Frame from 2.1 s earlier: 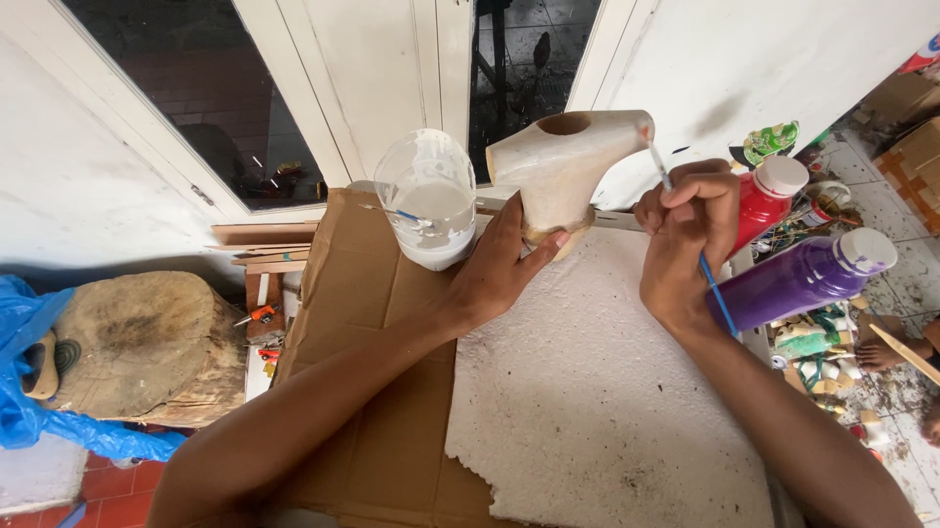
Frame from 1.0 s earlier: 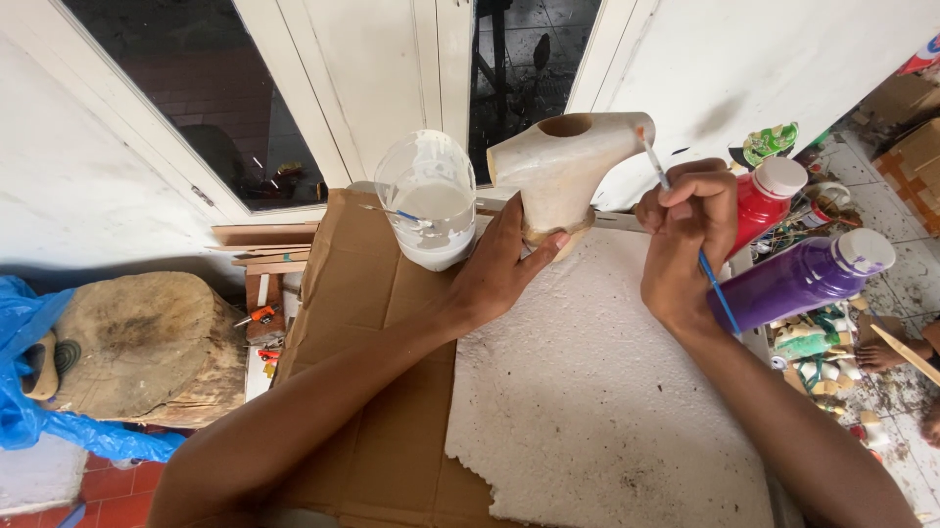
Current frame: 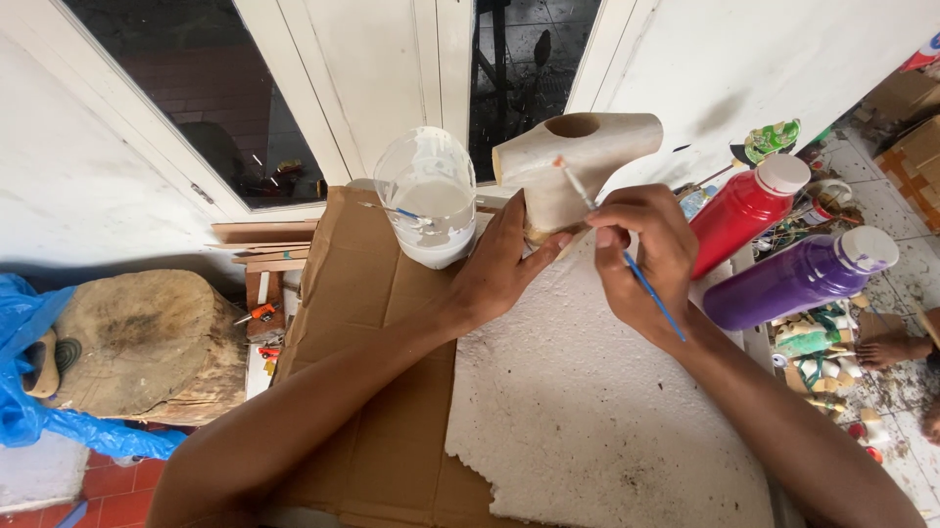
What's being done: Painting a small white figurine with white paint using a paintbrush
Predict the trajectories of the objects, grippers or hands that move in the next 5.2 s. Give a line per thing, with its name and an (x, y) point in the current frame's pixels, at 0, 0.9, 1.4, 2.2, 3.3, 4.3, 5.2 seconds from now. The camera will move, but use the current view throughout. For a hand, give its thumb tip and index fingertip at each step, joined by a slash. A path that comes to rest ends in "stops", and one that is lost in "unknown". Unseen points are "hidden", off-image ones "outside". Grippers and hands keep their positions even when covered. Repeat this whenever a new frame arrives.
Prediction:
white T-shaped wooden figurine: (567, 170) (565, 168) (563, 167) (565, 169) (565, 167) (570, 169) (587, 179)
blue-handled paintbrush: (618, 246) (679, 231) (669, 231) (691, 224) (591, 257) (598, 257) (682, 230)
right hand: (607, 219)/(589, 215) (674, 198)/(664, 204) (669, 195)/(655, 202) (690, 193)/(678, 201) (580, 230)/(562, 230) (585, 231)/(568, 233) (672, 212)/(682, 211)

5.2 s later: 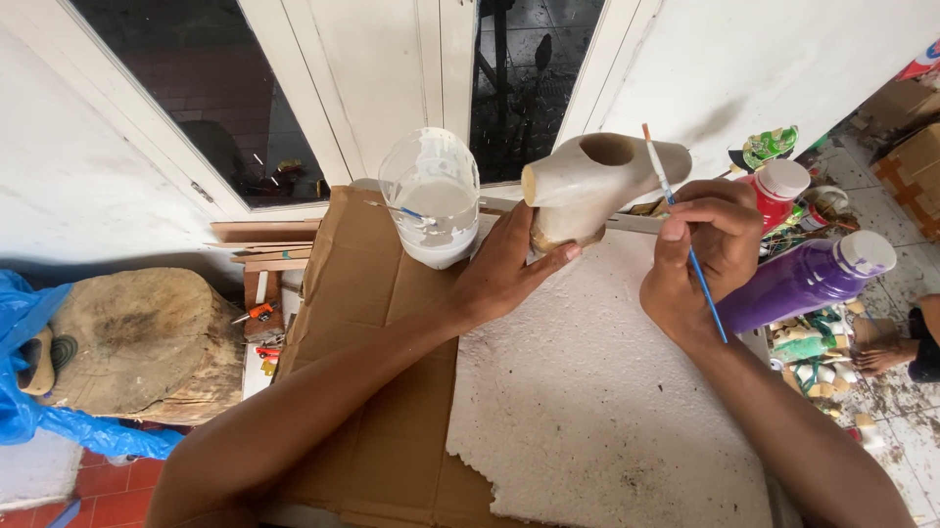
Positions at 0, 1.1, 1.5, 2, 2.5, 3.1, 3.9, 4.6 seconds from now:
white T-shaped wooden figurine: (590, 182) (601, 188) (592, 184) (589, 184) (594, 182) (587, 184) (554, 242) (599, 166)
blue-handled paintbrush: (684, 233) (680, 234) (686, 252) (688, 250) (695, 248) (728, 253) (470, 145) (415, 146)
left hand: (576, 251)/(552, 205) (569, 264)/(548, 183) (575, 267)/(549, 193) (579, 267)/(545, 196) (578, 263)/(546, 187) (585, 268)/(548, 204) (578, 262)/(544, 202) (558, 267)/(541, 257)
right hand: (675, 215)/(685, 214) (667, 216)/(683, 213) (680, 243)/(714, 248) (677, 241)/(684, 230) (685, 236)/(692, 226) (712, 241)/(739, 243) (467, 162)/(460, 169) (460, 160)/(456, 173)

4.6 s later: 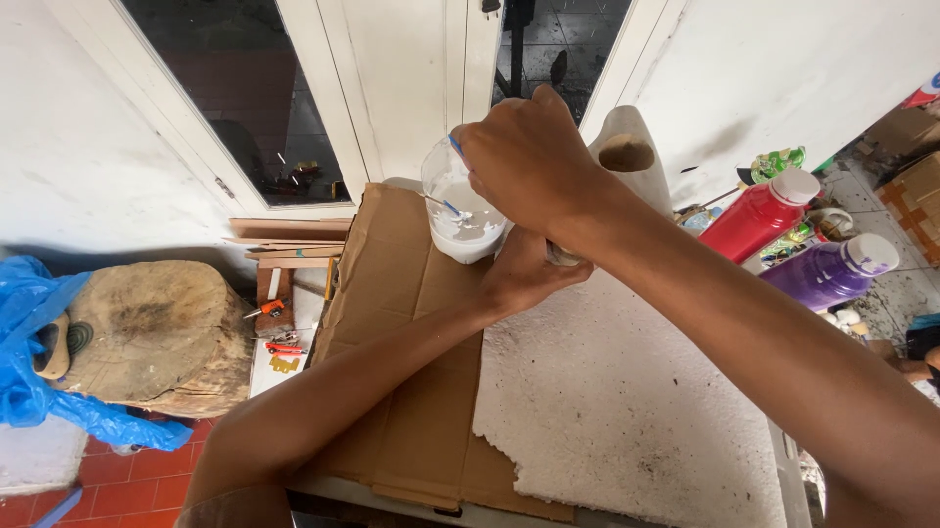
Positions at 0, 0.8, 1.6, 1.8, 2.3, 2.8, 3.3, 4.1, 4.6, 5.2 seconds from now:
white T-shaped wooden figurine: (629, 170) (624, 176) (578, 245) (582, 223) (606, 177) (610, 180) (628, 182) (616, 182) (614, 178) (609, 177)
blue-handled paintbrush: (457, 145) (449, 147) (497, 139) (569, 119) (755, 224) (738, 243) (736, 260) (743, 261) (751, 255) (737, 258)
left hand: (585, 263)/(569, 254) (583, 264)/(592, 232) (593, 264)/(578, 250) (597, 262)/(579, 208) (603, 252)/(560, 192) (589, 257)/(569, 193) (608, 257)/(576, 197) (598, 260)/(579, 194) (607, 251)/(573, 189) (607, 252)/(571, 190)
right hand: (497, 160)/(493, 172) (483, 161)/(488, 168) (505, 155)/(506, 162) (553, 121)/(534, 125) (715, 190)/(739, 195) (711, 218)/(729, 224) (712, 234)/(720, 240) (720, 233)/(729, 236) (712, 226)/(722, 227) (701, 225)/(701, 228)

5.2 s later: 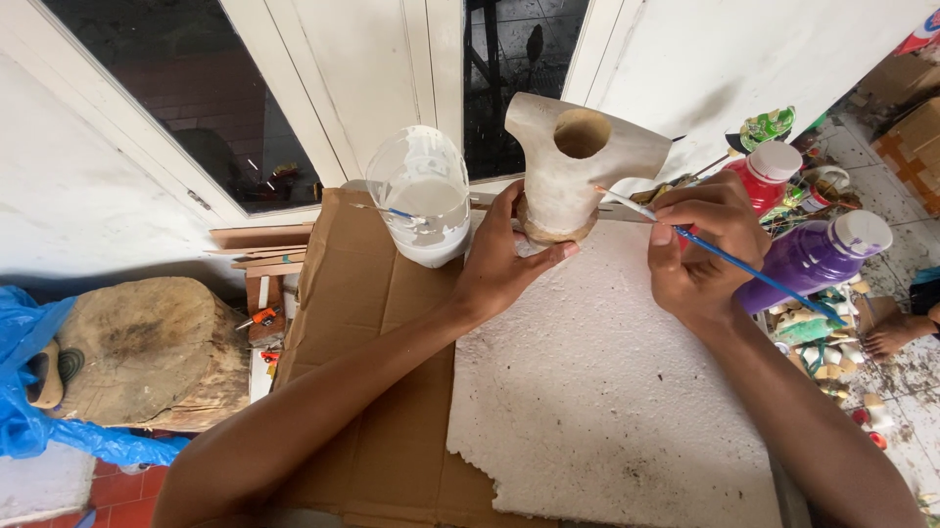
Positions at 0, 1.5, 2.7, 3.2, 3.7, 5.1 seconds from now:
right hand: (667, 215)/(668, 216) (656, 228)/(657, 224) (673, 200)/(674, 204) (679, 207)/(680, 213) (670, 216)/(682, 212) (661, 208)/(641, 208)

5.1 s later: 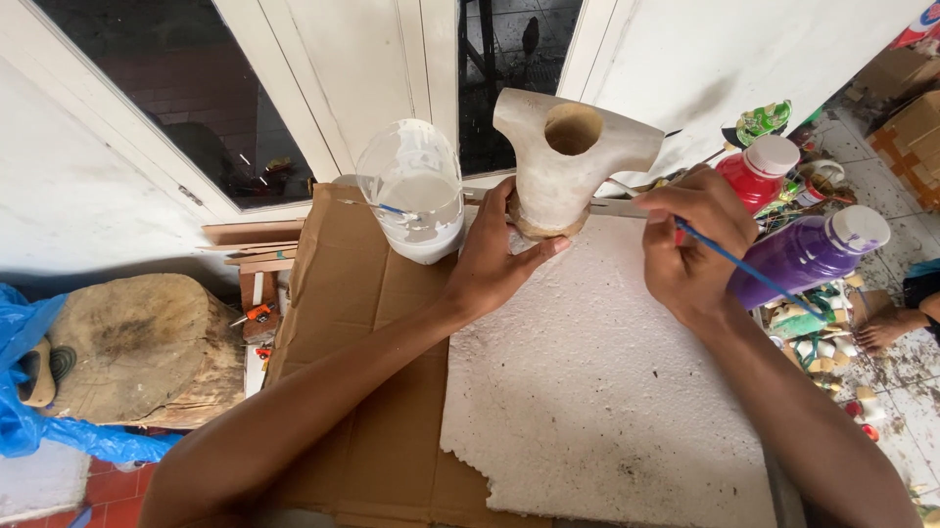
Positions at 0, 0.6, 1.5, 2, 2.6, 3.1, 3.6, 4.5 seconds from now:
blue-handled paintbrush: (705, 242) (687, 254) (698, 255) (695, 234) (702, 241) (712, 245) stops
right hand: (657, 204)/(637, 203) (645, 214)/(623, 217) (649, 217)/(634, 218) (631, 198)/(636, 198) (648, 198)/(635, 202) (658, 206)/(636, 206) stops

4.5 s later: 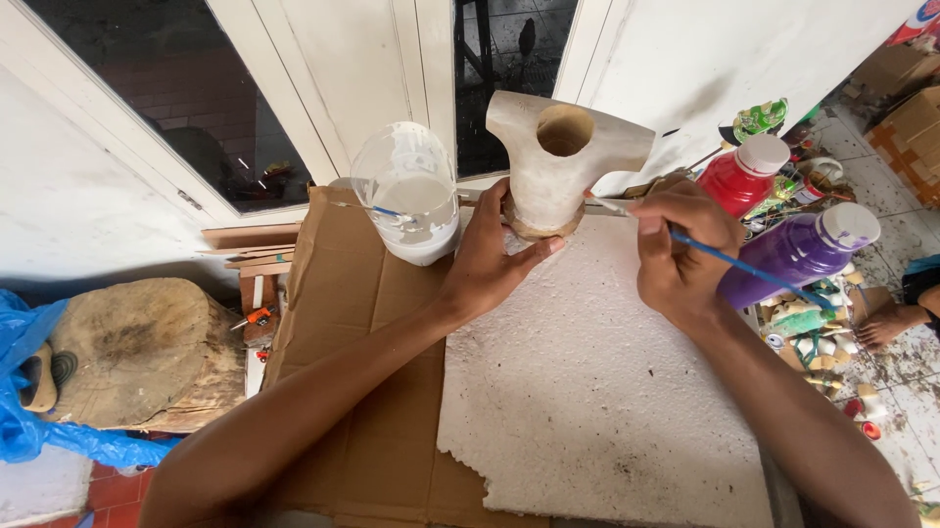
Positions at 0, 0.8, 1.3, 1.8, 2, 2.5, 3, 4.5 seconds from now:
white T-shaped wooden figurine: (557, 161) (551, 158) (583, 140) (578, 141) (588, 140) (557, 162) stops
blue-handled paintbrush: (701, 246) (653, 218) (409, 146) (403, 151) (422, 122) (698, 191) (691, 248) (667, 255)
left hand: (565, 245)/(516, 179) (557, 241)/(522, 184) (546, 243)/(524, 250) (544, 244)/(529, 243) (554, 238)/(521, 179) (558, 241)/(519, 180) stops
right hand: (647, 206)/(628, 205) (600, 202)/(596, 185) (438, 158)/(442, 170) (428, 150)/(448, 169) (437, 144)/(430, 149) (664, 157)/(682, 169) (654, 213)/(650, 219) (630, 219)/(620, 227)

